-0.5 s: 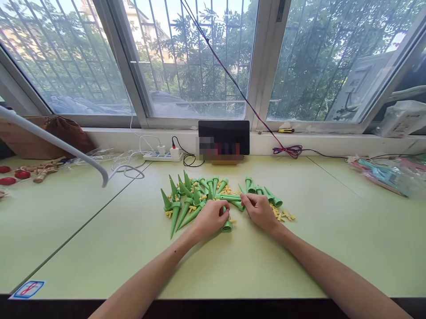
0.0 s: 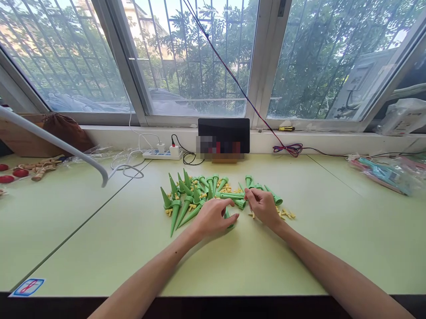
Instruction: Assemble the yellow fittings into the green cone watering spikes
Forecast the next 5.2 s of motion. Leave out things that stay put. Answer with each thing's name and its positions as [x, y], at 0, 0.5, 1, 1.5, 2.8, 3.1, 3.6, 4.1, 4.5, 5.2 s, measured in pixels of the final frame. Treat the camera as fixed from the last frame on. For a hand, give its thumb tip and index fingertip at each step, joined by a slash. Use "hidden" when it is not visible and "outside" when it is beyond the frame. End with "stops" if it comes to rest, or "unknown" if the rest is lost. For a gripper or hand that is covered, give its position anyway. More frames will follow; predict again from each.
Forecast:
left hand: [237, 215]/[235, 211] [233, 208]/[234, 210] [231, 204]/[230, 213] [233, 203]/[232, 211] [229, 201]/[232, 194] [232, 202]/[234, 203] [231, 203]/[235, 205] [229, 201]/[235, 200] stops
right hand: [245, 190]/[248, 203] [259, 180]/[256, 192] [233, 197]/[230, 194] [233, 197]/[229, 195] [238, 195]/[235, 199] [235, 200]/[233, 204] [235, 199]/[235, 202] [234, 201]/[235, 198] stops

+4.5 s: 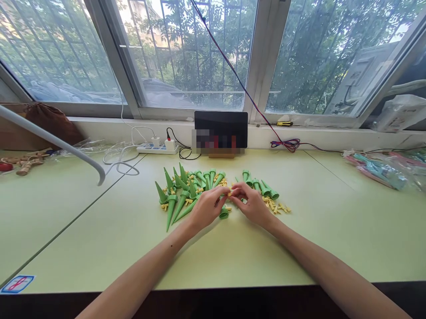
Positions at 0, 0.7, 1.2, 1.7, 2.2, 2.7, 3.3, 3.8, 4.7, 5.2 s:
green cone watering spike: [224, 212] [224, 212] [223, 207] [224, 207] [226, 212] [230, 207] [224, 192] stops
small yellow fitting: [230, 192] [232, 193] [234, 192] [236, 190] [236, 190] [239, 186] [238, 187] [235, 189] [232, 192] [232, 192]
left hand: [226, 196]/[232, 196] [227, 197]/[231, 195] [230, 207]/[227, 209] [230, 211]/[228, 211] [234, 222]/[231, 218] [237, 215]/[237, 209] [229, 200]/[231, 187] [228, 198]/[229, 186] [226, 199]/[231, 182] [228, 199]/[233, 189]
right hand: [231, 197]/[231, 191] [232, 195]/[229, 194] [233, 193]/[235, 194] [236, 192]/[235, 192] [237, 191]/[233, 190] [241, 186]/[239, 186] [239, 188]/[238, 189] [235, 191]/[235, 190] [232, 194]/[232, 193] [232, 194]/[230, 193]

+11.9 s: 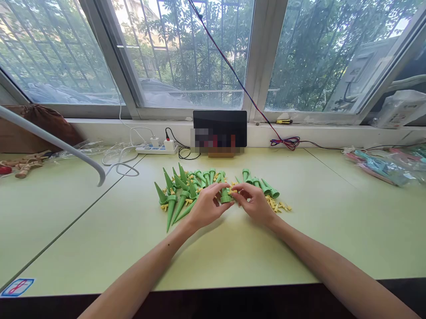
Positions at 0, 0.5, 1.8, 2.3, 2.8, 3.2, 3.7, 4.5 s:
right hand: [233, 194]/[231, 192] [233, 192]/[232, 197] [233, 192]/[232, 197] [233, 192]/[231, 198] [232, 195]/[232, 196] [232, 194]/[232, 193] [233, 192]/[233, 190] [234, 189]/[237, 201]

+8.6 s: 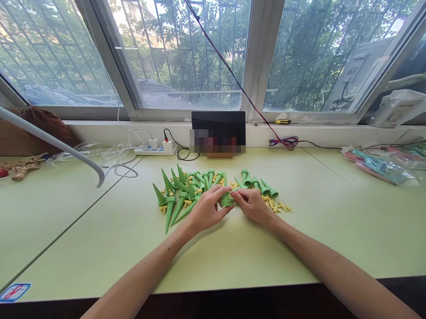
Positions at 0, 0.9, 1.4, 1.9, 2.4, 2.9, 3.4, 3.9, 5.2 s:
right hand: [232, 193]/[241, 205] [232, 192]/[240, 205] [232, 193]/[240, 206] [231, 195]/[236, 205] [230, 196]/[231, 200] [232, 191]/[240, 206] [231, 194]/[240, 205] [230, 195]/[236, 204] [232, 193]/[242, 206]

